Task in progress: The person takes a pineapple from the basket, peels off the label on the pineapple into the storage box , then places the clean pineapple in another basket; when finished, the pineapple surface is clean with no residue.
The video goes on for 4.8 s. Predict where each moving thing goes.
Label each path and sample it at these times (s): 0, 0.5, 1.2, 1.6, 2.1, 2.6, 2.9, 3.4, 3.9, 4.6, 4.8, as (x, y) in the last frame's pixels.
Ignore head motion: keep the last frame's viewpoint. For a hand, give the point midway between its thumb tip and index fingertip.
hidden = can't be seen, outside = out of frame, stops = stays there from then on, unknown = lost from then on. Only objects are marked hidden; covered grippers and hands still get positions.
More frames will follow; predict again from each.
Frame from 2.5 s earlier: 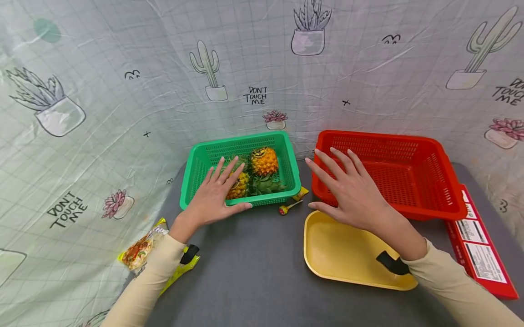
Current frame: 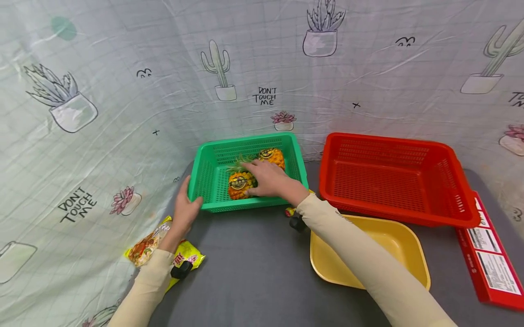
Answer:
small pineapple: (247, 185) (247, 185) (247, 186) (249, 184) (242, 181) (233, 175) (234, 185) (239, 208) (242, 231) (248, 241) (248, 243)
round black and gold label sticker: (238, 183) (238, 183) (237, 185) (238, 181) (231, 175) (219, 172) (220, 180) (223, 204) (228, 226) (236, 236) (235, 239)
right hand: (240, 179) (243, 184) (240, 187) (242, 183) (237, 178) (226, 176) (227, 184) (231, 206) (235, 228) (242, 238) (241, 239)

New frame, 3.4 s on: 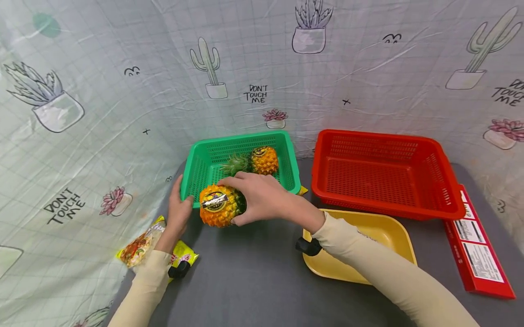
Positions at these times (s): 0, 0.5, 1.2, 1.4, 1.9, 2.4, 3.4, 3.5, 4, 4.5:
small pineapple: (228, 205) (232, 228) (240, 238) (239, 240) (240, 238) stops
round black and gold label sticker: (215, 202) (220, 224) (228, 234) stops
left hand: (183, 185) (183, 185) (183, 184) (183, 185) (182, 185) (184, 182) (217, 214) (224, 220) (237, 235) (237, 236)
right hand: (222, 204) (228, 226) (235, 236) (234, 237) (235, 238) (235, 237) (237, 236) (237, 236) stops

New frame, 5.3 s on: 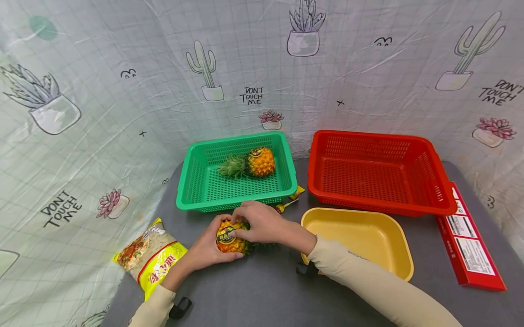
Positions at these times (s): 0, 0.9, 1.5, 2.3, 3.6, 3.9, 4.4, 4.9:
round black and gold label sticker: (227, 235) (225, 235) (246, 222) (302, 227) (322, 243) stops
right hand: (230, 232) (232, 233) (253, 223) (306, 223) (323, 236) (325, 238) (322, 238) (296, 232)

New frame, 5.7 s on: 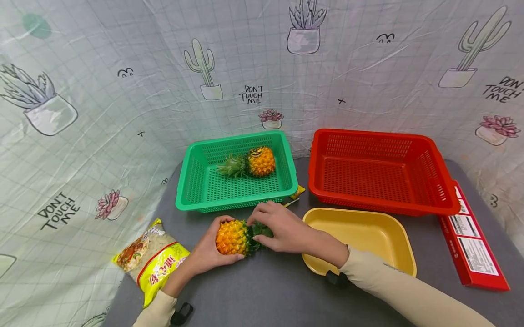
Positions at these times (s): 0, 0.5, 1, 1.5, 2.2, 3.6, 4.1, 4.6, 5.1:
small pineapple: (242, 237) (241, 237) (240, 237) (239, 238) (239, 238) (238, 238) (239, 236) (246, 220) (274, 192)
left hand: (236, 237) (236, 237) (235, 236) (228, 234) (181, 191) stops
right hand: (249, 233) (239, 232) (239, 239) (239, 239) (239, 239) (234, 239) (235, 236) (242, 220) (270, 192)

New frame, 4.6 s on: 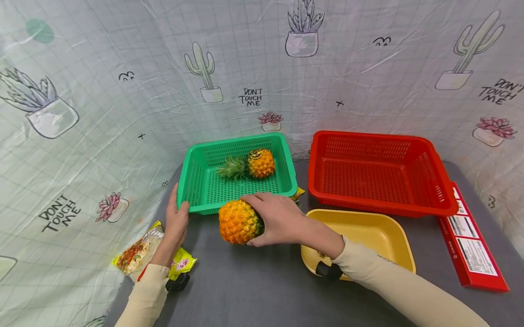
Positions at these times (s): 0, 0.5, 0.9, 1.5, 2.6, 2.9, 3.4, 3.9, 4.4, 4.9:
small pineapple: (246, 222) (273, 194) (291, 181) (318, 159) (343, 150) (343, 149) (343, 151) (338, 156) stops
right hand: (242, 222) (269, 193) (287, 181) (314, 164) (340, 154) (340, 153) (342, 155) (339, 160) (338, 160) (338, 153)

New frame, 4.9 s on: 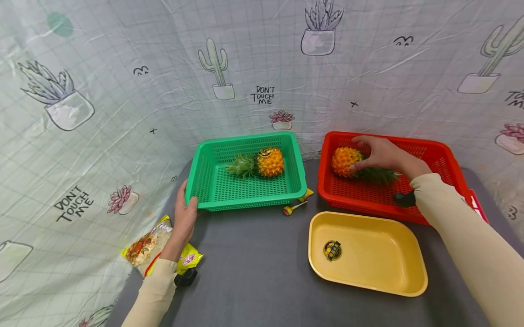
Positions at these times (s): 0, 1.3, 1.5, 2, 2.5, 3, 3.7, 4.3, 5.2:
right hand: (350, 155) (298, 150) (284, 148) (273, 149) (266, 148) (260, 156) (261, 163) (262, 163) (264, 157)

